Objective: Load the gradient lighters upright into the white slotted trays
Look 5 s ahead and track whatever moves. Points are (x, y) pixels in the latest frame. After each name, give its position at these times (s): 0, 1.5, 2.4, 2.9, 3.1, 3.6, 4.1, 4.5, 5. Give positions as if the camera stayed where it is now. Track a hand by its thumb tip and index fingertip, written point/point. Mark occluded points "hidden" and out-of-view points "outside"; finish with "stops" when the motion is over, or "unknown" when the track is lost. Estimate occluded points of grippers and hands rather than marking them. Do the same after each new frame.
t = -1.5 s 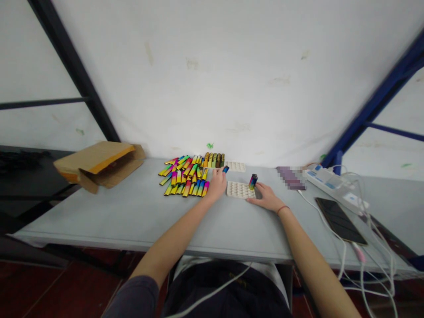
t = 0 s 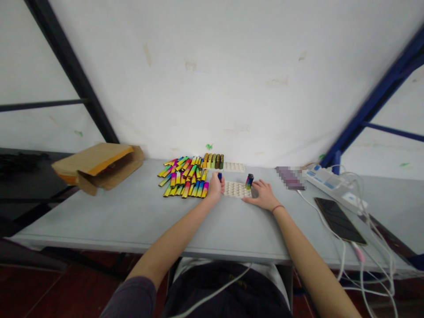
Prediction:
blue-yellow gradient lighter: (220, 178) (245, 186) (244, 186) (244, 186) (244, 186) (244, 186) (244, 186) hidden hidden
magenta-yellow gradient lighter: (205, 189) (205, 189) (212, 185) (216, 176) (216, 176) (213, 175) (225, 177) (244, 187) (245, 189)
left hand: (218, 172)/(220, 180) (244, 188)/(246, 182) (217, 177)/(215, 181) (213, 161)/(219, 173) (214, 165)/(216, 176) (210, 166)/(214, 176) (225, 168)/(225, 173) (244, 186)/(245, 182) (244, 188)/(246, 185)

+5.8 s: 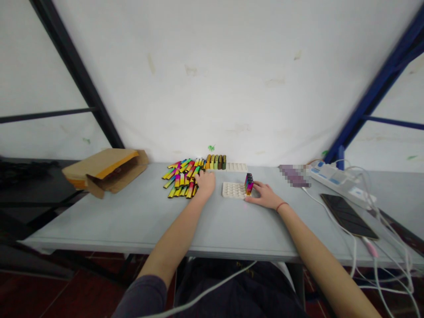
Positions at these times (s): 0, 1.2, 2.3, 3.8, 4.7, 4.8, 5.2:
white-yellow gradient lighter: (206, 176) (216, 173) hidden (248, 190) stops
left hand: (213, 176)/(215, 178) (212, 163)/(218, 173) unknown

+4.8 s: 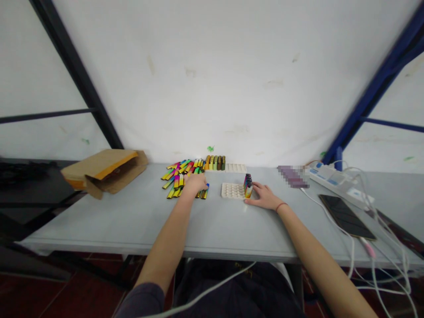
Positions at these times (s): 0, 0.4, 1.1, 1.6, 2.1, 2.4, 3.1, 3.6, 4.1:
blue-yellow gradient lighter: (205, 191) (205, 190) (219, 175) (224, 176) (220, 174) (219, 177) (218, 176) (225, 175) (238, 182)
left hand: (206, 189)/(205, 188) (207, 187)/(205, 187) (221, 177)/(219, 178) (222, 165)/(227, 176) (215, 162)/(223, 174) (215, 165)/(219, 177) (214, 167)/(219, 177) (224, 167)/(226, 172) (238, 180)/(240, 177)

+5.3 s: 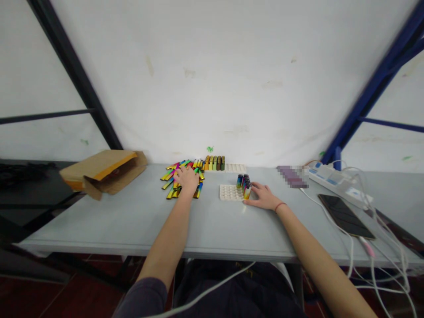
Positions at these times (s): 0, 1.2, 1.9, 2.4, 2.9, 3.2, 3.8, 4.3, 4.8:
green-yellow gradient lighter: (188, 178) hidden (213, 171) (214, 172) (218, 172) (231, 174) (240, 182) stops

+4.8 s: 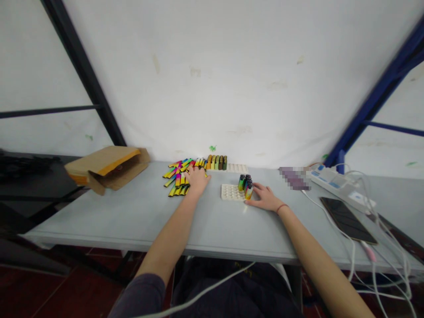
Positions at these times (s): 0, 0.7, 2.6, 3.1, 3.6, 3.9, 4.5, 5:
green-yellow gradient lighter: hidden (197, 175) (217, 174) (216, 174) (217, 175) (236, 177) (241, 185) (241, 187)
left hand: (209, 175)/(205, 173) (200, 173)/(202, 174) (215, 166)/(219, 174) (213, 166)/(217, 175) (218, 164)/(220, 172) (239, 176)/(238, 175) (243, 187)/(244, 181) (204, 177)/(197, 176)

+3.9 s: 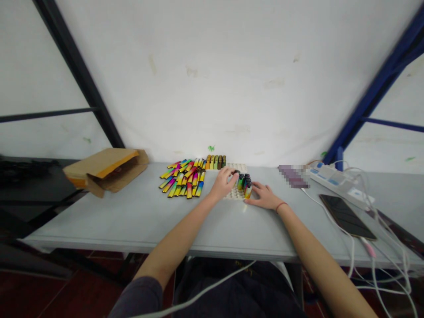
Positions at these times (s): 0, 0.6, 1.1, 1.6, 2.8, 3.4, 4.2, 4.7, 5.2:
green-yellow gradient lighter: (235, 177) (241, 184) (240, 186) (240, 186) (240, 186) (240, 186) (240, 186) hidden hidden
blue-yellow gradient lighter: (199, 189) (199, 189) (199, 189) (208, 187) hidden (217, 175) (237, 176) (242, 187) (241, 188)
left hand: (238, 175)/(237, 175) (242, 186)/(243, 180) (203, 177)/(196, 176) (210, 187)/(208, 186) unknown

